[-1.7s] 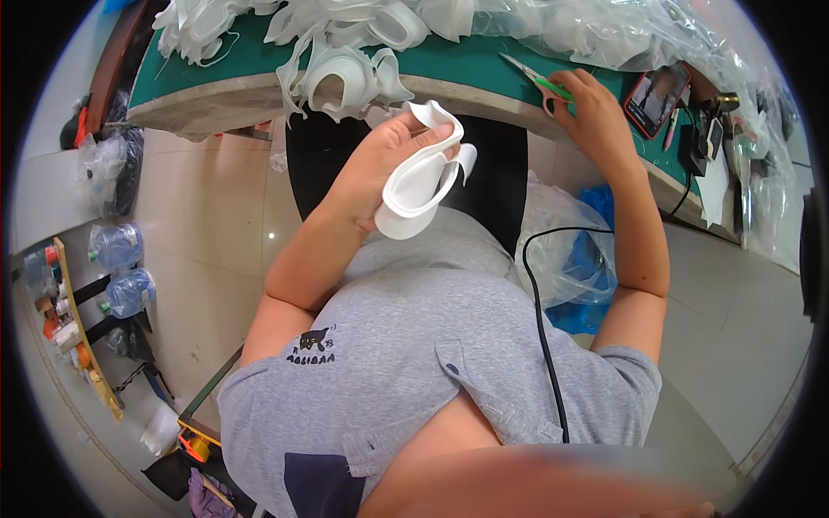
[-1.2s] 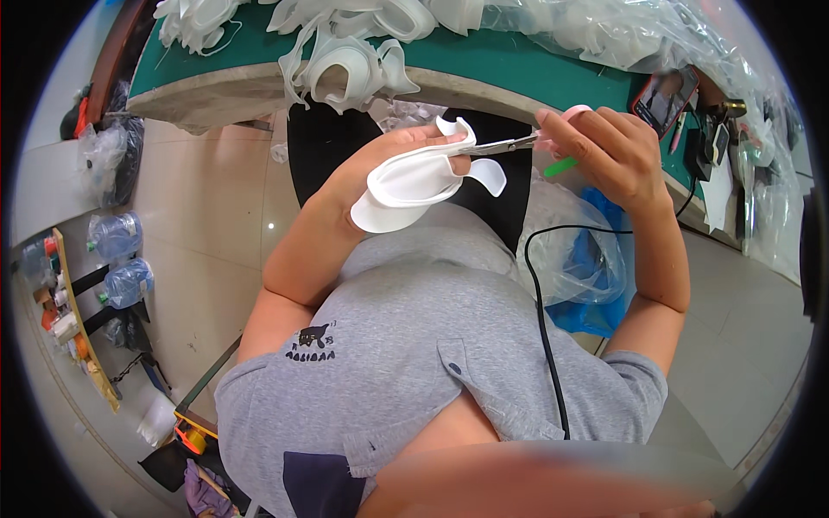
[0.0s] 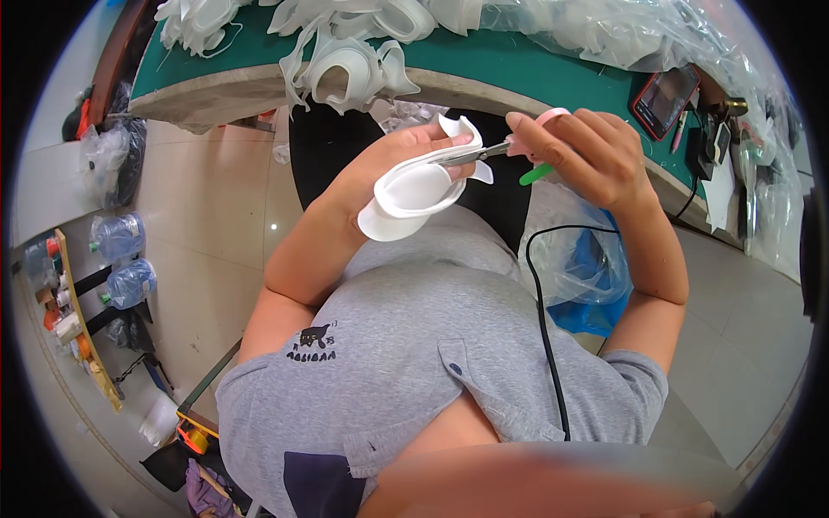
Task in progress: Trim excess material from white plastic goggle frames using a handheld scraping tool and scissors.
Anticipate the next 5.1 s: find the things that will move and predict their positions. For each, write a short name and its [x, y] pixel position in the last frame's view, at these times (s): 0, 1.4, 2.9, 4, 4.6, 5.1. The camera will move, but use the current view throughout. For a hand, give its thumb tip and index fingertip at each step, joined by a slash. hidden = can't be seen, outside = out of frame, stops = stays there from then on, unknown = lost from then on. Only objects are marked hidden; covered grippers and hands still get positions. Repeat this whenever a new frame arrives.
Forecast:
pink-handled scissors: [510, 145] [562, 81] stops
green scraping tool: [536, 174] [494, 202] [630, 263] [462, 62] [459, 30] outside
white goggle frame: [416, 186] [373, 120] hidden hidden hidden hidden
white goggle frame: [343, 73] hidden [367, 84] [383, 75] [389, 76] [391, 75]
left hand: [462, 131]/[473, 141] [348, 59]/[369, 61] [314, 42]/[350, 37] [357, 42]/[370, 46] [363, 46]/[374, 46] [347, 46]/[371, 44]
right hand: [545, 140]/[523, 108] [491, 220]/[484, 205] [623, 266]/[626, 267] [422, 45]/[412, 30] [423, 34]/[416, 20] [418, 14]/[418, 15]

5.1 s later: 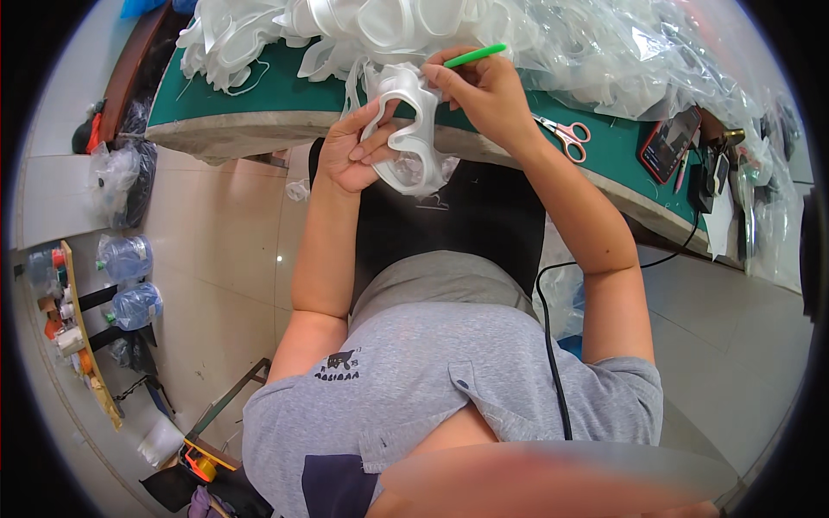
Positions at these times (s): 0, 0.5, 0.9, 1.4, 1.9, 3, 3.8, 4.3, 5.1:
pink-handled scissors: [561, 132] [561, 132] [561, 132] [561, 132] [511, 119] [467, 122] [439, 82] [439, 63] [406, 76]
green scraping tool: [473, 56] [473, 74] [465, 61] [597, 108] [546, 150] [472, 114] [439, 60] [441, 47] [416, 58]
white goggle frame: [407, 127] [396, 127] [399, 127] [390, 129] [391, 126] [392, 127] [397, 127] [389, 145] [400, 127]
left hand: [368, 99]/[390, 98] [379, 96]/[386, 98] [383, 103]/[390, 104] [378, 100]/[381, 103] [389, 108]/[389, 105] [391, 108]/[391, 106] [394, 109]/[394, 100] [365, 109]/[400, 84] [366, 79]/[383, 79]
right hand: [432, 71]/[431, 70] [428, 82]/[424, 78] [430, 76]/[430, 73] [581, 109]/[564, 104] [534, 143]/[524, 116] [475, 127]/[463, 113] [431, 86]/[426, 69] [428, 65]/[432, 46] [411, 87]/[418, 76]

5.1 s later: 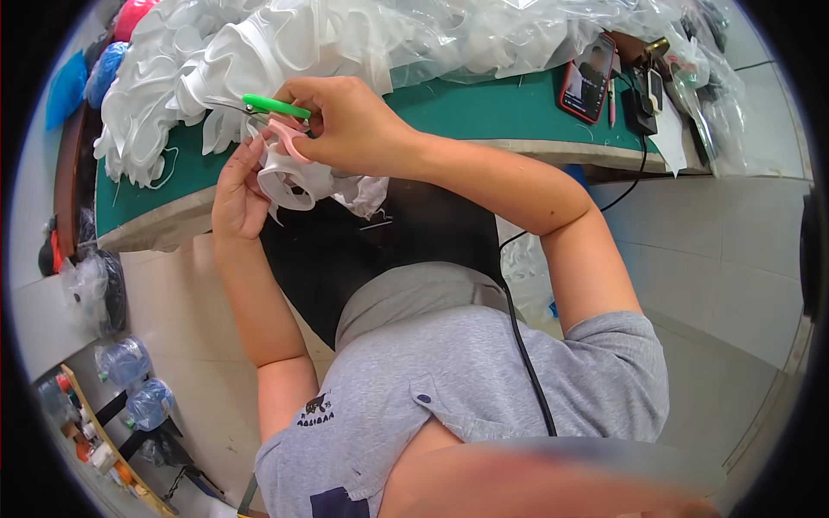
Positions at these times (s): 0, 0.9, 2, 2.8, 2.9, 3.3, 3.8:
pink-handled scissors: [276, 126] [337, 145] [336, 139] [334, 134] [320, 117] [339, 137] [395, 59]
green scraping tool: [276, 106] [341, 133] [336, 128] [331, 122] [323, 102] [331, 111] [383, 26]
white goggle frame: [293, 172] [281, 193] [279, 192] [282, 191] [286, 186] [300, 177] [338, 131]
left hand: [251, 138]/[269, 130] [284, 181]/[285, 157] [287, 185]/[288, 162] [290, 180]/[293, 160] [286, 171]/[293, 158] [244, 151]/[260, 139] [272, 167]/[256, 133]
right hand: [279, 137]/[286, 121] [354, 143]/[334, 135] [358, 132]/[329, 132] [341, 132]/[330, 128] [335, 130]/[328, 125] [332, 158]/[318, 130] [377, 101]/[368, 61]

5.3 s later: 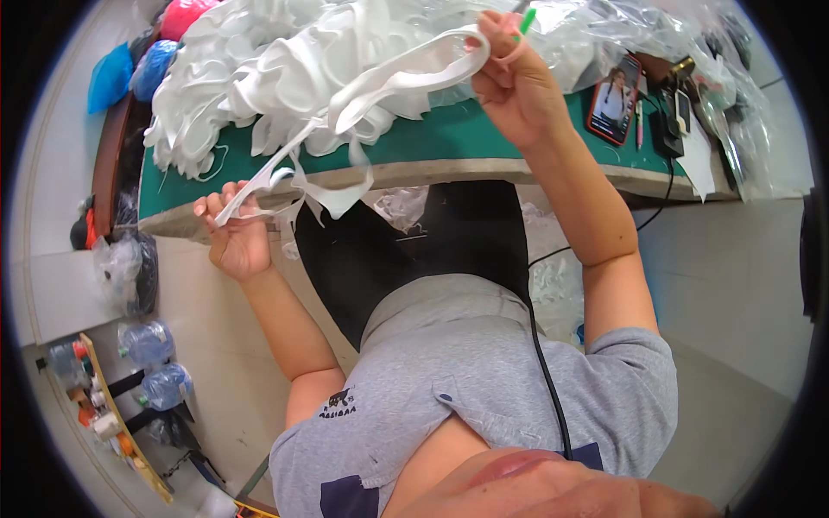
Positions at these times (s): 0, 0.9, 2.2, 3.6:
pink-handled scissors: [513, 31] [477, 134] [510, 125] [510, 125]
green scraping tool: [527, 22] [480, 128] [680, 241] [609, 221]
white goggle frame: [404, 71] [388, 187] [603, 251] hidden
left hand: [215, 222]/[202, 211] [340, 172]/[381, 139] [369, 185]/[361, 168] [255, 111]/[220, 125]
right hand: [488, 28]/[478, 20] [494, 138]/[488, 124] [649, 265]/[641, 246] [594, 238]/[605, 239]

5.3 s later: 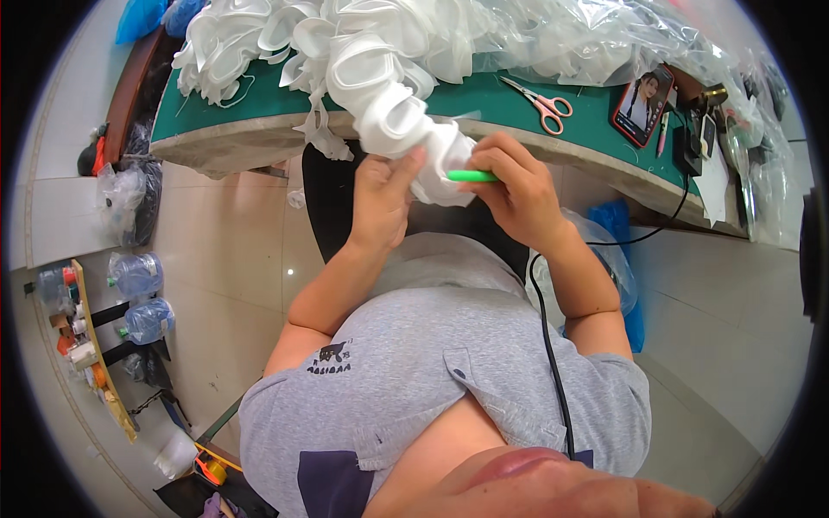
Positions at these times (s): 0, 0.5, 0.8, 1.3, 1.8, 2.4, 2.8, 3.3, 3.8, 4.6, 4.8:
green scraping tool: [470, 176] [719, 140] [754, 206] [531, 159] [457, 147] [417, 108] [460, 171] [480, 129] [437, 130] [508, 114] [463, 102]
bunch of white goggle frames: [402, 129] [407, 131] [391, 138] [375, 145] [374, 156] [367, 155] [344, 153] [358, 154] [365, 151] [411, 139] [413, 145]
thin white plastic strip: hidden [594, 110] [608, 154] [519, 133] [511, 110] stops
left hand: [430, 153]/[432, 128] [360, 149]/[383, 115] [348, 141]/[380, 116] [327, 150]/[360, 115] [306, 141]/[348, 118] [298, 143]/[342, 115] [281, 152]/[325, 120] [293, 141]/[338, 108] [300, 136]/[351, 105] [387, 139]/[397, 106] [406, 157]/[420, 125]
right hand: [465, 170]/[470, 152] [695, 124]/[687, 124] [756, 189]/[744, 181] [541, 168]/[539, 161] [466, 150]/[469, 144] [418, 121]/[414, 102] [463, 179]/[463, 169] [479, 132]/[485, 128] [437, 126]/[428, 120] [482, 129]/[482, 127] [455, 118]/[460, 91]

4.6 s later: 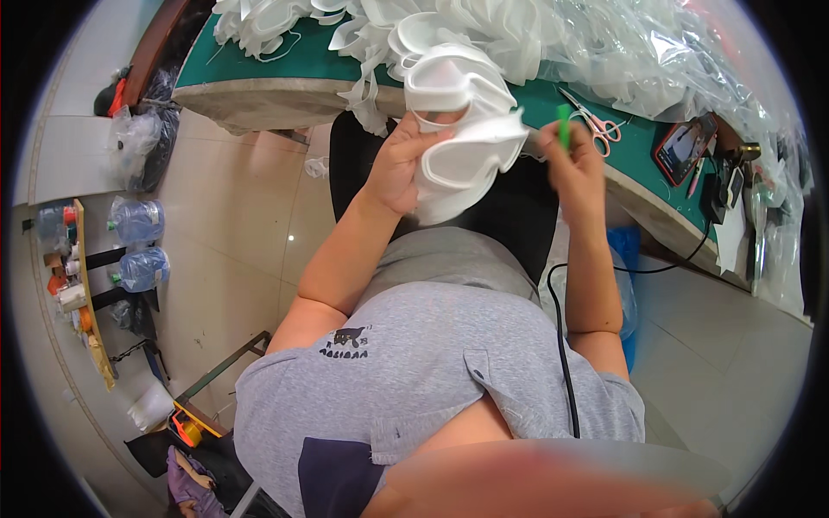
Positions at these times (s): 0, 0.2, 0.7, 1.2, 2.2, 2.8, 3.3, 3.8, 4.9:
green scraping tool: [563, 128] [530, 109] [595, 100] [492, 234] [569, 179] [739, 206] [598, 122] [571, 118] [474, 181]
bunch of white goggle frames: [464, 132] [469, 140] [489, 133] [487, 160] [519, 183] [481, 150] [468, 159] [494, 176] [494, 227]
left hand: [442, 128]/[456, 96] [460, 151]/[478, 120] [446, 121]/[475, 136] [404, 137]/[485, 127] [501, 234]/[524, 164] [419, 127]/[455, 109] [403, 129]/[438, 117] [434, 129]/[483, 132] [480, 238]/[514, 201]
right hand: [536, 138]/[535, 135] [519, 123]/[530, 97] [574, 100]/[565, 102] [506, 213]/[484, 200] [535, 181]/[538, 175] [725, 190]/[717, 185] [578, 140]/[569, 143] [552, 130]/[533, 136] [482, 198]/[483, 177]

